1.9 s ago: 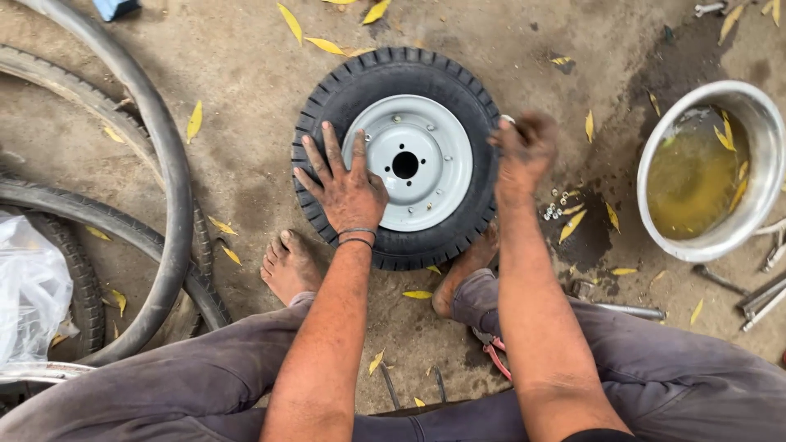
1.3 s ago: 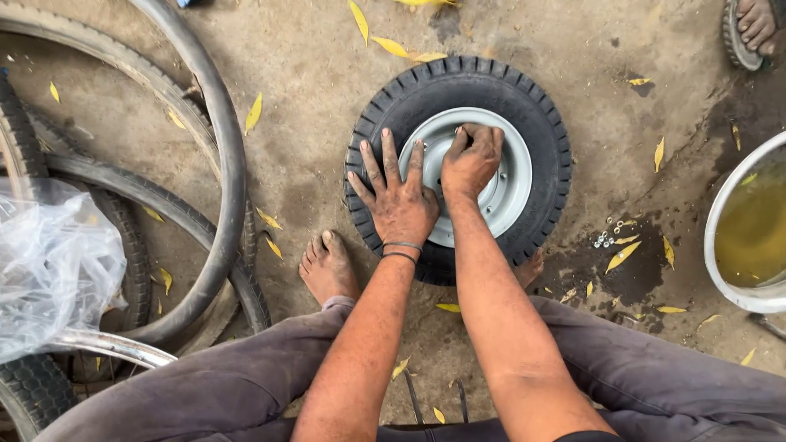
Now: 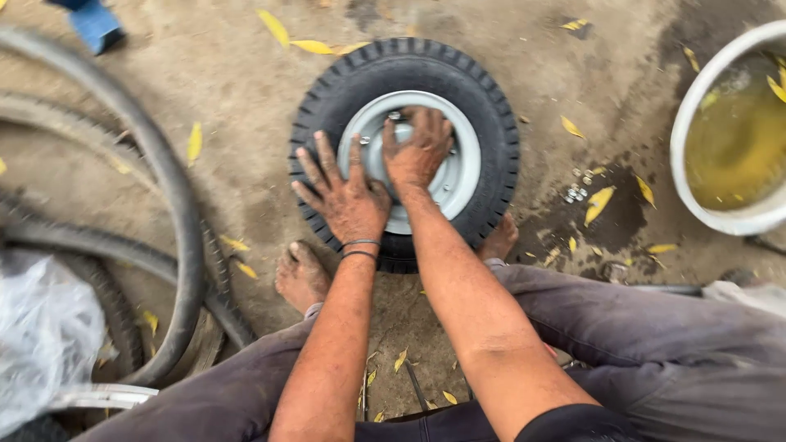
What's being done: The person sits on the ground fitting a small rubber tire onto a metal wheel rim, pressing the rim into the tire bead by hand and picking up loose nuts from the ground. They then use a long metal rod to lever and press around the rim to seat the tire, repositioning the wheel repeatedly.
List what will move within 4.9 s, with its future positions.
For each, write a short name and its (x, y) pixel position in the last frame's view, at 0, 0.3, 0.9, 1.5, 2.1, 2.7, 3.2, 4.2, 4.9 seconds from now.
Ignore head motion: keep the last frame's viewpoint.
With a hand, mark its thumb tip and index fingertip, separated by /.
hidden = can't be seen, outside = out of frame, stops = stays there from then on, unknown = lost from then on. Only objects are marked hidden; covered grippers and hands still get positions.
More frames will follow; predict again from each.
left hand: (368, 182)/(355, 133) (368, 190)/(356, 141) (367, 190)/(357, 140) (370, 190)/(358, 141) (369, 187)/(360, 139) (366, 194)/(356, 142) (365, 193)/(356, 142) (433, 157)/(423, 133) (441, 137)/(426, 126)
right hand: (388, 122)/(404, 118) (385, 123)/(399, 132) (576, 170)/(586, 180) (579, 175)/(591, 175) (433, 134)/(438, 130) (565, 153)/(571, 157) (584, 177)/(591, 177) (441, 144)/(441, 130) outside

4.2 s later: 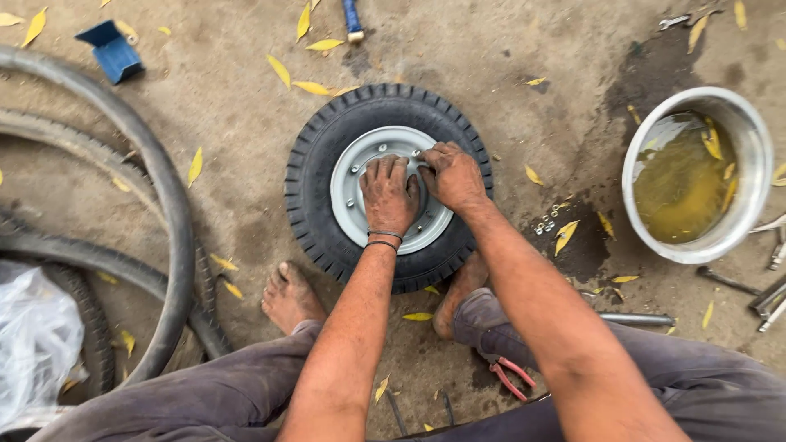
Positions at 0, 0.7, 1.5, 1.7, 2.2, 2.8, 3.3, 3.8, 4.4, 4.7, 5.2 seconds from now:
left hand: (414, 180)/(405, 159) (421, 164)/(408, 153) (419, 164)/(411, 156) (419, 163)/(407, 154) (415, 166)/(409, 156) (415, 165)/(408, 156) (412, 167)/(409, 158) (373, 184)/(375, 179) (576, 227)/(569, 184) (676, 233)/(693, 195) (490, 170)/(499, 158)
right hand: (421, 169)/(421, 157) (736, 141)/(750, 118) (718, 141)/(730, 114) (718, 141)/(731, 119) (709, 144)/(720, 116) (661, 189)/(675, 185) (549, 228)/(557, 226) (544, 227)/(548, 219) (605, 210)/(603, 206) (697, 226)/(708, 206) (783, 231)/outside

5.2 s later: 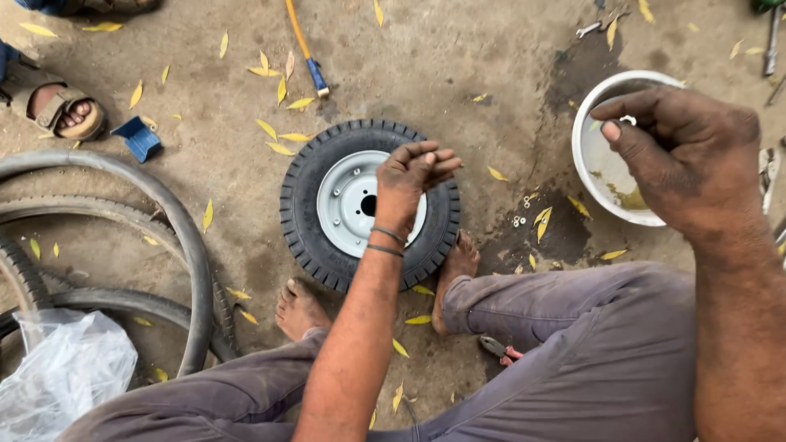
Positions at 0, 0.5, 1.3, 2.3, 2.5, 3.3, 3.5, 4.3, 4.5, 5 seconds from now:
small silver hex nut: (628, 120) (560, 136) (545, 126) (479, 145) (458, 157) (406, 187) stops
left hand: (429, 159)/(436, 150) (395, 194)/(395, 191) (407, 193)/(404, 188) (476, 155)/(471, 140) (409, 177)/(402, 176) (406, 194)/(404, 189) (404, 193)/(402, 191) (405, 196)/(401, 185) (403, 195)/(401, 184) (405, 192)/(399, 190)
right hand: (609, 135)/(607, 117) (548, 152)/(544, 135) (536, 139)/(529, 127) (507, 150)/(511, 123) (531, 136)/(539, 108) (521, 146)/(523, 125) (523, 148)/(526, 126) (516, 156)/(521, 137) (523, 153)/(527, 134) (521, 157)/(528, 135)

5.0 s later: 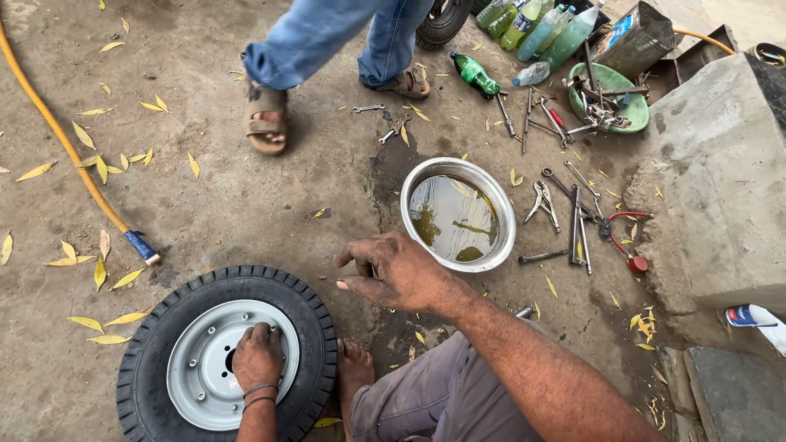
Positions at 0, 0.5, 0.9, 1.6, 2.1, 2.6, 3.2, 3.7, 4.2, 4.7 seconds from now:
left hand: (276, 330)/(269, 331) (278, 330)/(269, 333) (277, 331)/(270, 331) (277, 330)/(270, 328) (277, 330)/(270, 325) (276, 332)/(270, 322) (278, 326)/(273, 315) (270, 333)/(263, 325) stops
right hand: (341, 289)/(343, 265) (331, 299)/(336, 275) (334, 266)/(292, 284) (323, 320)/(332, 286) (381, 246)/(390, 232) (364, 302)/(366, 269) (349, 320)/(348, 279) stops

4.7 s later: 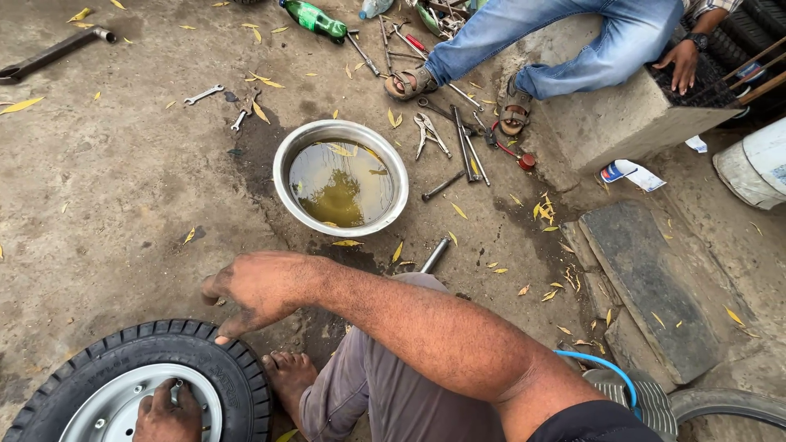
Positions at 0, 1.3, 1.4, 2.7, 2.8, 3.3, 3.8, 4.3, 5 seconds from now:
small silver hex nut: hidden hidden hidden (318, 297) (314, 296) (323, 290) (234, 338) hidden hidden
left hand: (185, 387)/(172, 383) (189, 389)/(175, 381) (186, 387)/(174, 382) (177, 402)/(171, 397) (164, 409)/(163, 402) (153, 427)/(154, 419) (145, 426)/(143, 420) (150, 423)/(148, 419) (171, 341)/(145, 333)
right hand: (225, 347)/(218, 300) (230, 348)/(217, 301) (249, 330)/(235, 286) (320, 293)/(318, 288) (317, 297)/(315, 290) (324, 293)/(326, 285) (241, 337)/(245, 329) (212, 392)/(204, 387) (160, 338)/(168, 311)

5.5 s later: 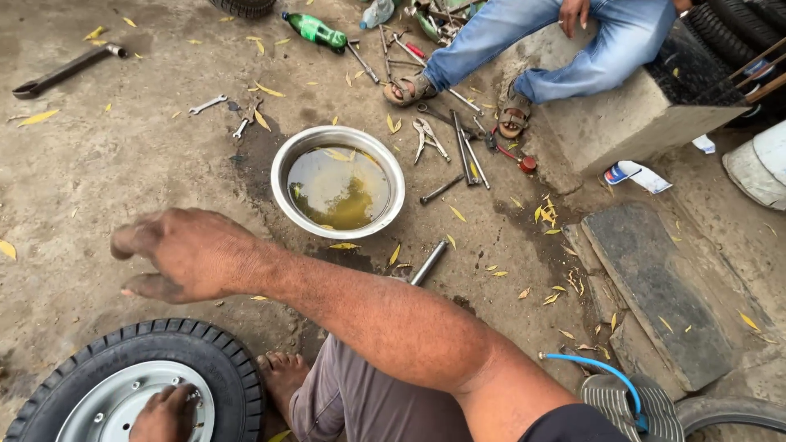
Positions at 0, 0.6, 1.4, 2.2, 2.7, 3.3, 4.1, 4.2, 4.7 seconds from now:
left hand: (196, 392)/(193, 378) (200, 415)/(197, 405) (200, 410)/(196, 402) (198, 409)/(192, 401) (198, 412)/(196, 401) (194, 415)/(193, 404) (194, 412)/(191, 402) (191, 415)/(193, 395) (114, 436)/(103, 429)
right hand: (131, 292)/(127, 251) (91, 337)/(76, 295) (108, 344)/(99, 308) (122, 341)/(110, 302) (118, 344)/(106, 307) (173, 232)/(161, 211) (321, 295)/(323, 290) (317, 280)/(314, 278) (287, 253)/(289, 249)

